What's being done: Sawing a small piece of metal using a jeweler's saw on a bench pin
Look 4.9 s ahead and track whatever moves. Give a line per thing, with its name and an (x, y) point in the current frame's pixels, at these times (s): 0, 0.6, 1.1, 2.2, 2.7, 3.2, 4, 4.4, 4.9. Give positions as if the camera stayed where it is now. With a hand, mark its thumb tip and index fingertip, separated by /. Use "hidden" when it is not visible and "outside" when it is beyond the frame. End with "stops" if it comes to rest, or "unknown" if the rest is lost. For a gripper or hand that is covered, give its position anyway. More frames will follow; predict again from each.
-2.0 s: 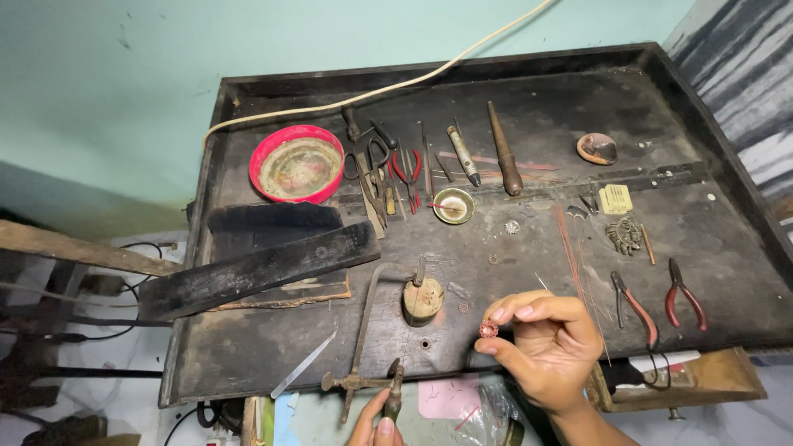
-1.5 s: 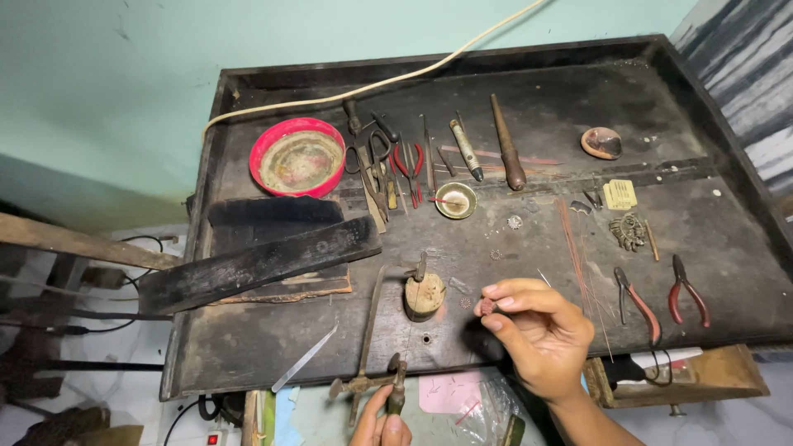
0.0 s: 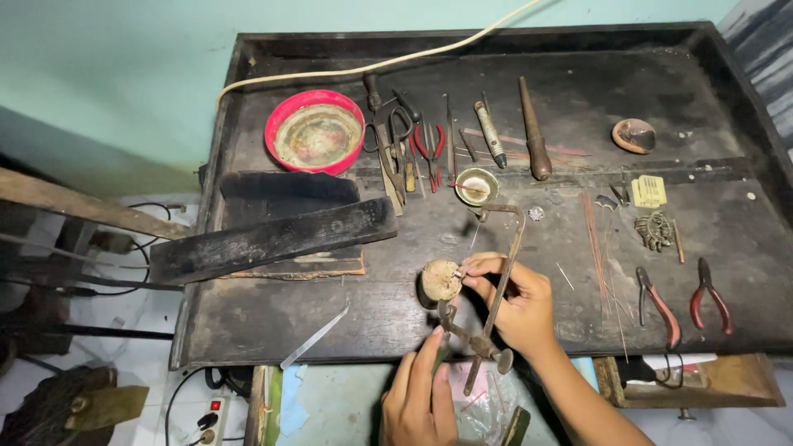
jeweler's saw: (492, 316) (490, 313) (495, 313) (491, 310) (479, 326) (489, 326) (501, 319) (499, 326) (497, 329)

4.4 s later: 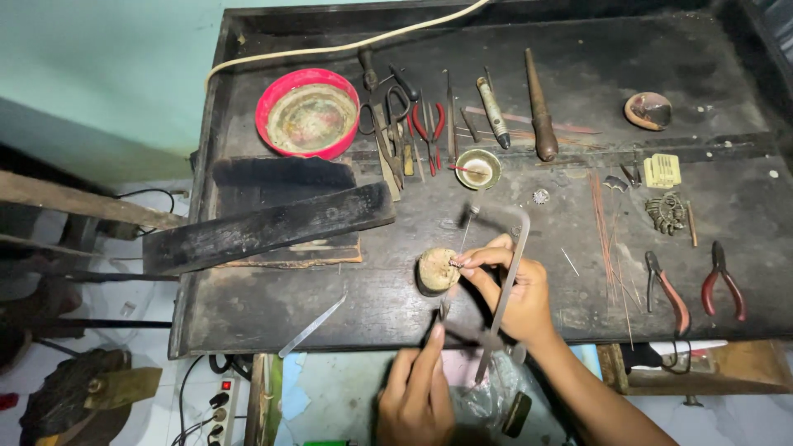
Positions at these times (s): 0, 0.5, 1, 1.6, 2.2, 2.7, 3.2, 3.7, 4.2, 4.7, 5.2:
jeweler's saw: (498, 316) (496, 319) (490, 334) (492, 328) (472, 343) (443, 322) (404, 316) (390, 317) (395, 299) (390, 311) (389, 312)
left hand: (431, 359)/(439, 333) (429, 359)/(435, 336) (424, 379)/(429, 368) (424, 370)/(432, 347) (418, 386)/(423, 357) (418, 371)/(420, 349) (415, 380)/(421, 352) (411, 380)/(427, 356) (417, 370)/(431, 344) (414, 382)/(427, 355) (410, 384)/(423, 356)

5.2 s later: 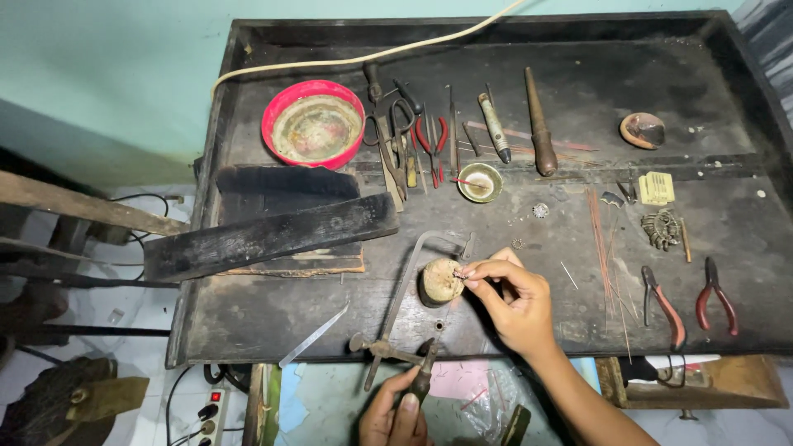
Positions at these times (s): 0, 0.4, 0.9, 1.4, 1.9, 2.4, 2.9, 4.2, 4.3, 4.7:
jeweler's saw: (390, 322) (368, 328) (371, 324) (370, 321) (369, 321) (369, 322) (369, 322) (484, 328) stops
small copper jewelry piece: (460, 273) (460, 272) (493, 281) (514, 314) (511, 314) (509, 319) (505, 310) (459, 271) stops
left hand: (411, 395)/(423, 367) (393, 404)/(401, 373) (396, 389)/(401, 361) (396, 387)/(399, 358) (396, 386)/(400, 360) (395, 387)/(399, 359) (396, 387)/(400, 360) (436, 377)/(435, 344) stops
right hand: (468, 279)/(470, 278) (467, 279)/(471, 279) (496, 294)/(525, 285) (511, 327)/(556, 316) (507, 329)/(556, 318) (507, 325)/(553, 324) (504, 320)/(539, 313) (468, 278)/(468, 277) stops

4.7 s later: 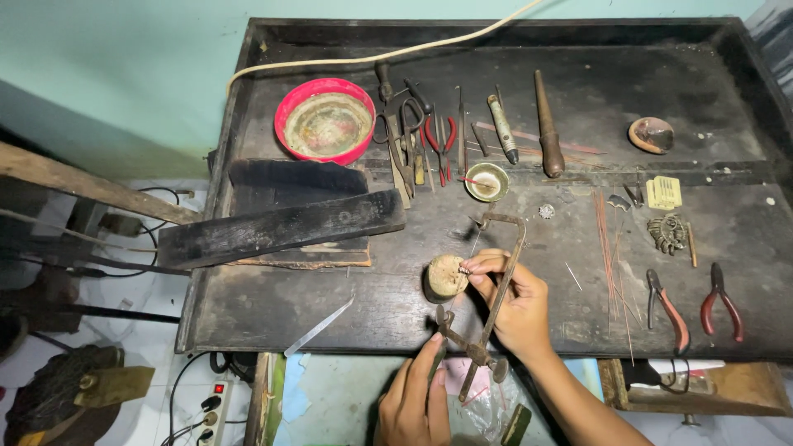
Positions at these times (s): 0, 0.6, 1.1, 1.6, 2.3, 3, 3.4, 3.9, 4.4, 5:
jeweler's saw: (489, 325) (487, 324) (504, 310) (501, 305) (492, 307) (492, 351) (498, 349) (497, 355) (500, 348) (507, 314)
left hand: (438, 370)/(438, 336) (437, 372)/(440, 336) (447, 363)/(449, 324) (446, 362)/(448, 321) (440, 363)/(443, 325) (437, 400)/(440, 379) (429, 394)/(437, 365) (427, 393)/(436, 367) (429, 389)/(442, 359) (434, 368)/(446, 334)

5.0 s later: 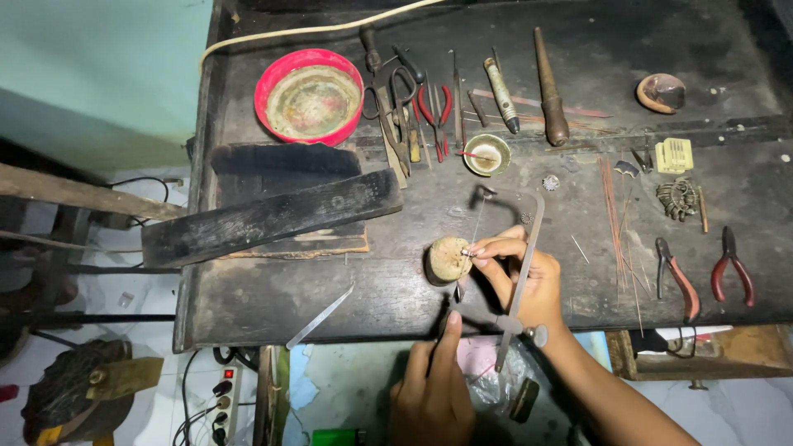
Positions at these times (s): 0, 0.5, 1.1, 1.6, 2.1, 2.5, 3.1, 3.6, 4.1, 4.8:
jeweler's saw: (517, 297) (518, 299) (512, 315) (510, 321) (500, 339) (495, 340) (500, 327) (513, 316) (512, 316) (501, 327)
left hand: (442, 357)/(453, 320) (443, 359)/(453, 324) (447, 362)/(451, 345) (448, 375)/(448, 369) (441, 394)/(447, 389) (437, 394)/(441, 372) (436, 378)/(442, 349) (441, 368)/(449, 338) (435, 367)/(448, 344) (440, 385)/(439, 353)

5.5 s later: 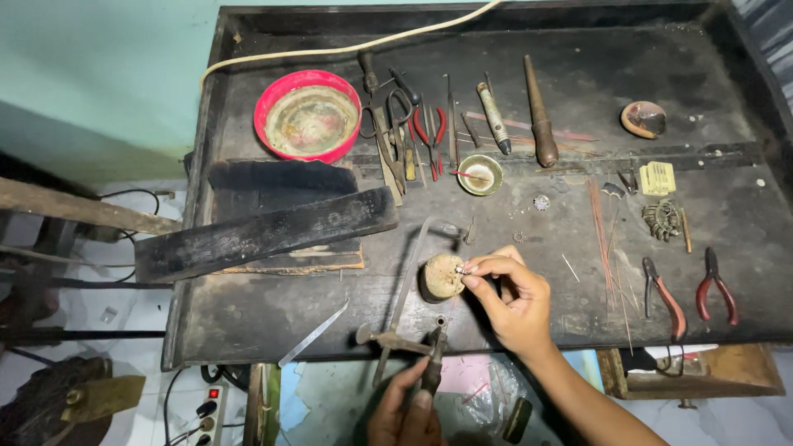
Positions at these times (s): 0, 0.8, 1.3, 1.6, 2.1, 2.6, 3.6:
jeweler's saw: (395, 315) (375, 325) (374, 319) (374, 316) (373, 316) (404, 333) (498, 326)
small copper jewelry piece: (460, 269) (475, 269) (518, 308) (522, 315) (515, 306) (483, 264) (459, 270)
left hand: (424, 398)/(432, 366) (402, 391)/(402, 360) unknown
right hand: (467, 278)/(472, 276) (479, 277)/(492, 274) (514, 322)/(553, 313) (518, 331)/(560, 319) (508, 321)/(549, 311) (492, 271)/(492, 271) (470, 274)/(469, 277)

